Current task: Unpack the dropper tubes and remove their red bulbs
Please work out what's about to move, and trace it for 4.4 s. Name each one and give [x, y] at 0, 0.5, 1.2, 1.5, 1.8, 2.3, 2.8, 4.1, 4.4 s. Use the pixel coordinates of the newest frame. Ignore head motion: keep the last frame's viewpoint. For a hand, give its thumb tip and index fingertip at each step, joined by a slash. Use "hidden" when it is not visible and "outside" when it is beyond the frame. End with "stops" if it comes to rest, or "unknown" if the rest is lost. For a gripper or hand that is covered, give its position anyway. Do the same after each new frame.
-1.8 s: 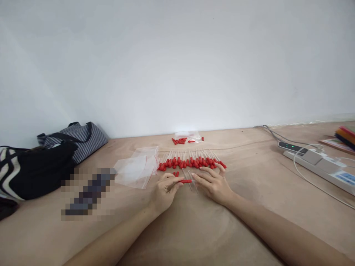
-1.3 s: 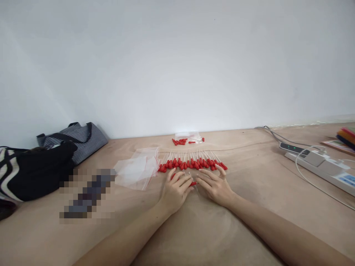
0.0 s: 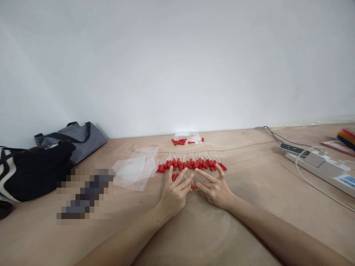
red dropper bulb: [192, 187] [180, 179] [167, 175] stops
clear dropper tube: [197, 186] [197, 184] [191, 182] [192, 186] [192, 186] [192, 186] hidden hidden hidden
red dropper bulb: hidden hidden hidden hidden hidden [184, 167] [187, 188] [190, 191] [185, 188]
clear dropper tube: hidden hidden hidden hidden hidden [193, 162] [196, 186] [197, 189] [196, 185]
left hand: [189, 187]/[194, 187] [181, 181]/[182, 178] [168, 177]/[167, 174] [171, 173]/[172, 170] [198, 171]/[197, 164] [189, 168]/[188, 164] [185, 191]/[188, 185] [188, 190]/[188, 193] [181, 187]/[182, 190]
right hand: [201, 185]/[195, 187] [202, 182]/[198, 180] [196, 186]/[191, 182] [194, 188]/[191, 184] [203, 182]/[202, 186] [206, 180]/[204, 180] [197, 186]/[192, 182] [200, 187]/[196, 190] [203, 184]/[201, 186]

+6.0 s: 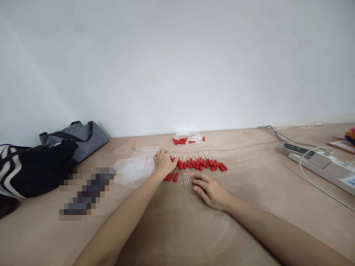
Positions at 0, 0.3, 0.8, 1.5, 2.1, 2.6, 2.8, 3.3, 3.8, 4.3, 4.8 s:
red dropper bulb: hidden [169, 159] [186, 183] [190, 186] [190, 188] [174, 177] [164, 173] [163, 175] [162, 176] [160, 177] hidden
clear dropper tube: hidden [175, 153] [194, 182] [195, 186] [196, 187] [196, 176] [195, 176] [192, 180] [191, 183] [191, 183] hidden
red dropper bulb: hidden hidden hidden hidden hidden hidden hidden hidden hidden [181, 163] [186, 185]
left hand: [177, 158]/[173, 161] [171, 158]/[170, 160] [187, 184]/[186, 185] [190, 186]/[191, 185] [187, 187]/[188, 189] [175, 178]/[176, 174] [167, 174]/[163, 174] [167, 178]/[161, 178] [175, 172]/[174, 169] [183, 165]/[180, 166] [184, 186]/[183, 187]
right hand: [196, 189]/[190, 185] [196, 189]/[192, 185] [196, 185]/[190, 177] [197, 184]/[190, 181] [200, 186]/[192, 185] [202, 180]/[196, 170] [204, 180]/[195, 173] [195, 179]/[190, 180] [194, 183]/[189, 180] [199, 181]/[196, 181] [196, 184]/[190, 180]

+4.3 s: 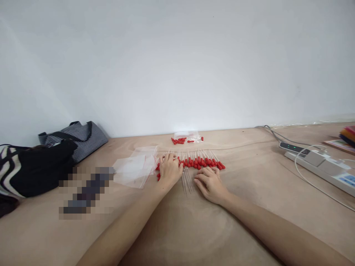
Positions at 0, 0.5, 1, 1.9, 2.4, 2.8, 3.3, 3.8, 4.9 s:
red dropper bulb: [180, 163] [184, 184] [187, 184] [185, 185] [156, 175] [161, 176] hidden hidden hidden
red dropper bulb: hidden hidden hidden hidden hidden hidden hidden [161, 162] [186, 180]
clear dropper tube: hidden hidden hidden hidden hidden hidden hidden [166, 155] [195, 180]
left hand: [181, 164]/[178, 166] [182, 185]/[181, 186] [187, 184]/[188, 183] [182, 183]/[184, 185] [162, 174]/[157, 172] [168, 176]/[160, 177] [166, 164]/[165, 162] [166, 162]/[166, 164] [186, 183]/[188, 180]
right hand: [197, 180]/[194, 180] [193, 183]/[188, 178] [193, 184]/[189, 182] [196, 183]/[184, 182] [201, 178]/[194, 177] [192, 180]/[190, 181] [190, 180]/[188, 180] [189, 179]/[185, 178] [195, 179]/[192, 178]

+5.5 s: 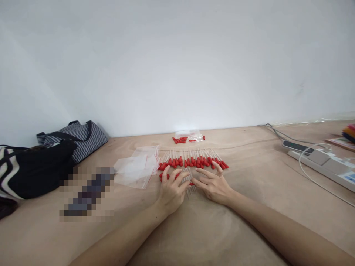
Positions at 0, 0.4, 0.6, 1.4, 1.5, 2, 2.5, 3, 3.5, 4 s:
red dropper bulb: [191, 184] [190, 184] [183, 181] [166, 174] [166, 175] hidden hidden hidden hidden hidden
clear dropper tube: [197, 184] [196, 184] [196, 181] [192, 178] [192, 178] hidden hidden hidden hidden hidden
red dropper bulb: hidden hidden hidden hidden hidden hidden [169, 161] [191, 187] [189, 182] [192, 184]
clear dropper tube: hidden hidden hidden hidden hidden hidden [174, 154] [200, 186] [197, 181] [198, 184]
left hand: [189, 183]/[192, 184] [186, 183]/[189, 184] [182, 180]/[184, 182] [171, 175]/[169, 174] [173, 176]/[170, 177] [175, 165]/[173, 162] [170, 161]/[171, 163] [186, 187]/[192, 187] [190, 186]/[193, 179] [189, 184]/[192, 185]
right hand: [202, 182]/[192, 183] [201, 182]/[189, 181] [205, 178]/[192, 174] [194, 180]/[192, 180] [193, 182]/[190, 179] [195, 187]/[189, 178] [195, 187]/[189, 177] [199, 182]/[189, 176] [202, 182]/[192, 178] [199, 183]/[192, 181]

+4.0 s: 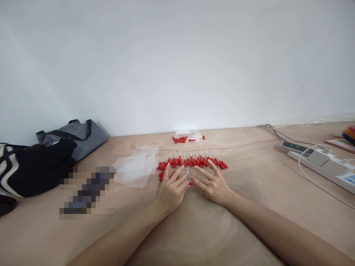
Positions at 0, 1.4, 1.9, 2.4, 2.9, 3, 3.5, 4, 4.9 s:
red dropper bulb: [191, 184] [177, 176] [164, 175] hidden hidden hidden hidden hidden hidden
clear dropper tube: [196, 184] [197, 175] [194, 178] [193, 181] [193, 181] [193, 181] hidden hidden hidden
red dropper bulb: hidden hidden hidden hidden [170, 158] [164, 156] [187, 180] [190, 182] [190, 183]
clear dropper tube: hidden hidden hidden hidden [175, 152] [171, 147] [196, 179] [197, 181] [196, 184]
left hand: [188, 184]/[191, 184] [177, 177]/[179, 173] [173, 175]/[166, 175] [175, 164]/[170, 163] [170, 159]/[168, 162] [166, 159]/[164, 161] [185, 182]/[187, 182] [190, 183]/[192, 179] [185, 183]/[189, 183]
right hand: [198, 183]/[191, 181] [206, 178]/[197, 170] [198, 179]/[193, 179] [195, 182]/[192, 182] [199, 178]/[197, 179] [200, 178]/[196, 175] [196, 183]/[191, 177] [199, 180]/[193, 178] [202, 182]/[188, 180]

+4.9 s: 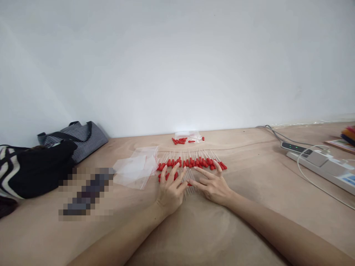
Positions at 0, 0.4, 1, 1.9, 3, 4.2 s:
red dropper bulb: [190, 184] [182, 183] [155, 176] hidden [153, 178] hidden
clear dropper tube: [195, 185] [195, 181] [197, 178] [195, 181] hidden hidden
red dropper bulb: hidden hidden hidden hidden [191, 181] [155, 178]
left hand: [184, 184]/[188, 185] [182, 183]/[184, 184] [160, 177]/[153, 178] [158, 165]/[156, 169] [190, 180]/[191, 181] [163, 179]/[157, 177]
right hand: [201, 183]/[188, 182] [204, 180]/[189, 178] [203, 178]/[197, 178] [198, 180]/[195, 179] [198, 179]/[193, 179] [203, 179]/[197, 175]

